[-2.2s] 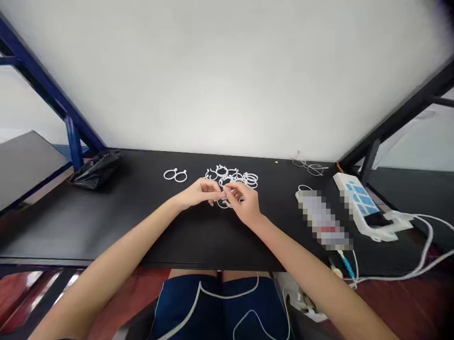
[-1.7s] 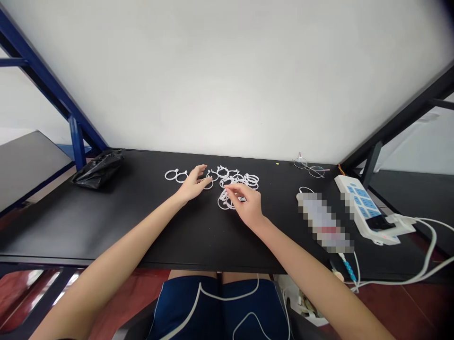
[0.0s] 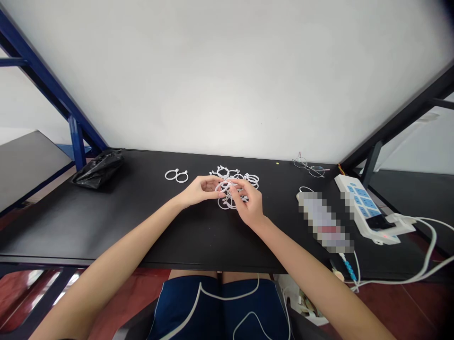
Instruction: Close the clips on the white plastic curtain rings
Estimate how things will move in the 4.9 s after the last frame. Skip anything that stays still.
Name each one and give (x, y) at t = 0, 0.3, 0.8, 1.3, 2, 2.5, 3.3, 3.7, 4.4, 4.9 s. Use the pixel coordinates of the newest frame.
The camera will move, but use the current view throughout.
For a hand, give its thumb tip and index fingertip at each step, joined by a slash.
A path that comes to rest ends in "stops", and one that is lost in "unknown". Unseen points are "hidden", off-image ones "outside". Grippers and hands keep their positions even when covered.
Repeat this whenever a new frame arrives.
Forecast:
right hand: (232, 189)/(228, 183) (233, 187)/(228, 184) (233, 187)/(229, 184) (232, 187)/(229, 187) (231, 188)/(229, 188) (229, 189)/(227, 189) (229, 190)/(227, 191) (228, 190)/(227, 192) (226, 193)/(225, 195) (225, 193)/(225, 196)

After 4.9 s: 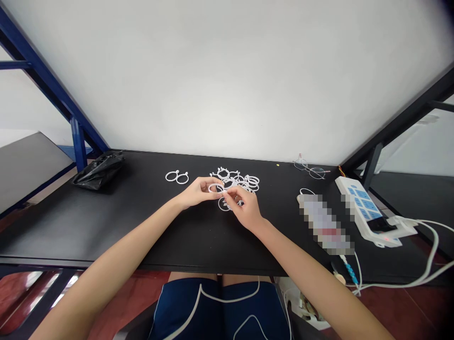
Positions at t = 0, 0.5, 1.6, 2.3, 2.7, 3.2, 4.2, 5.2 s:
left hand: (222, 196)/(223, 188) (223, 196)/(222, 191) (224, 195)/(221, 195) (223, 193)/(223, 195) (222, 192)/(223, 197) (224, 193)/(222, 199) (221, 186)/(221, 194) (220, 188)/(220, 195)
right hand: (225, 195)/(225, 198) (226, 195)/(224, 197) (225, 196)/(224, 199) (224, 196)/(223, 198) (224, 196)/(223, 199) (225, 196)/(222, 201) (227, 195)/(231, 205) (227, 196)/(230, 205)

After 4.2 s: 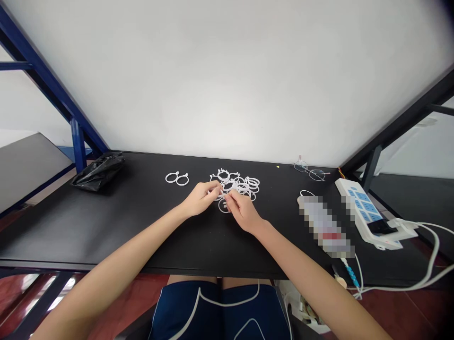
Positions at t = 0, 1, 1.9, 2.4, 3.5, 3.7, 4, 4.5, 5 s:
white plastic curtain ring: (216, 191) (216, 192) (192, 178) (190, 179) (186, 184) stops
left hand: (221, 187)/(221, 196) (221, 190)/(220, 197) (204, 177)/(194, 178) (198, 178)/(189, 179) (211, 193)/(216, 192) (213, 194)/(215, 195) (211, 193)/(213, 196) (208, 194)/(215, 192) (212, 189)/(218, 186)

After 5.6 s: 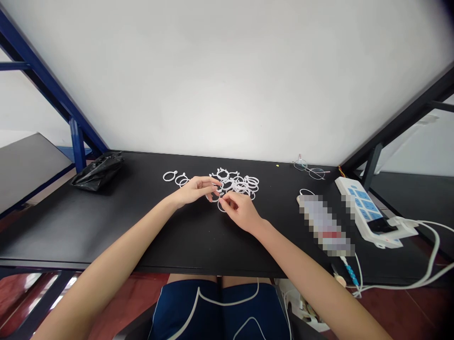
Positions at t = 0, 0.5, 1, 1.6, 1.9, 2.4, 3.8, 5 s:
left hand: (218, 188)/(222, 186) (218, 191)/(222, 184) (217, 193)/(214, 189) (218, 193)/(215, 192) (218, 194)/(216, 190) (218, 195)/(214, 192) (219, 195)/(219, 188) (221, 196)/(223, 193)
right hand: (222, 201)/(224, 207) (222, 200)/(225, 207) (223, 199)/(225, 207) (223, 200)/(226, 207) (223, 200)/(225, 207) (223, 199)/(225, 206) (224, 198)/(226, 205) (225, 197)/(222, 195)

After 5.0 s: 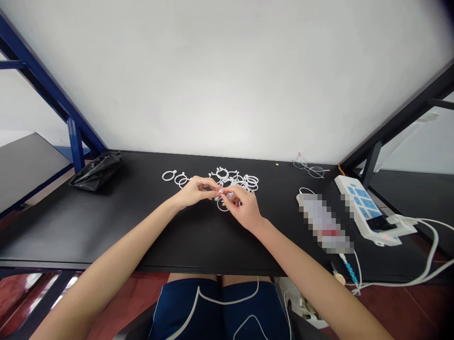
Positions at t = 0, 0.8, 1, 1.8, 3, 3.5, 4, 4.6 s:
white plastic curtain ring: (220, 193) (221, 194) (220, 195) (218, 194) (211, 190) stops
right hand: (224, 196)/(221, 194) (224, 196)/(223, 195) (223, 197)/(222, 197) (226, 195)/(225, 196) (221, 200)/(222, 203) (221, 199)/(221, 202) (221, 198)/(222, 202) (222, 198)/(225, 207)

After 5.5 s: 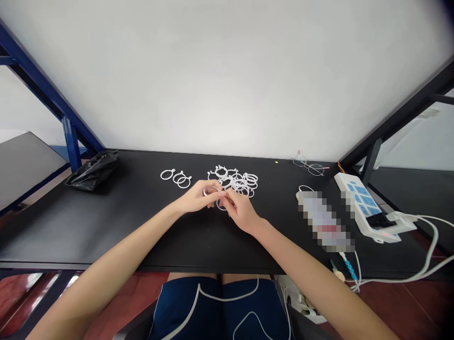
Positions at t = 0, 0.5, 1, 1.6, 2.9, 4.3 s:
white plastic curtain ring: (211, 192) (211, 192) (213, 192) (215, 193) (219, 192) (186, 179)
left hand: (226, 193)/(221, 197) (226, 193)/(220, 197) (227, 196)/(223, 197) (227, 192)/(227, 197) (224, 187)/(225, 196) (187, 177)/(183, 177)
right hand: (221, 197)/(224, 206) (221, 197)/(223, 205) (224, 197)/(225, 203) (227, 194)/(226, 201) (226, 193)/(223, 198) (215, 207)/(213, 196)

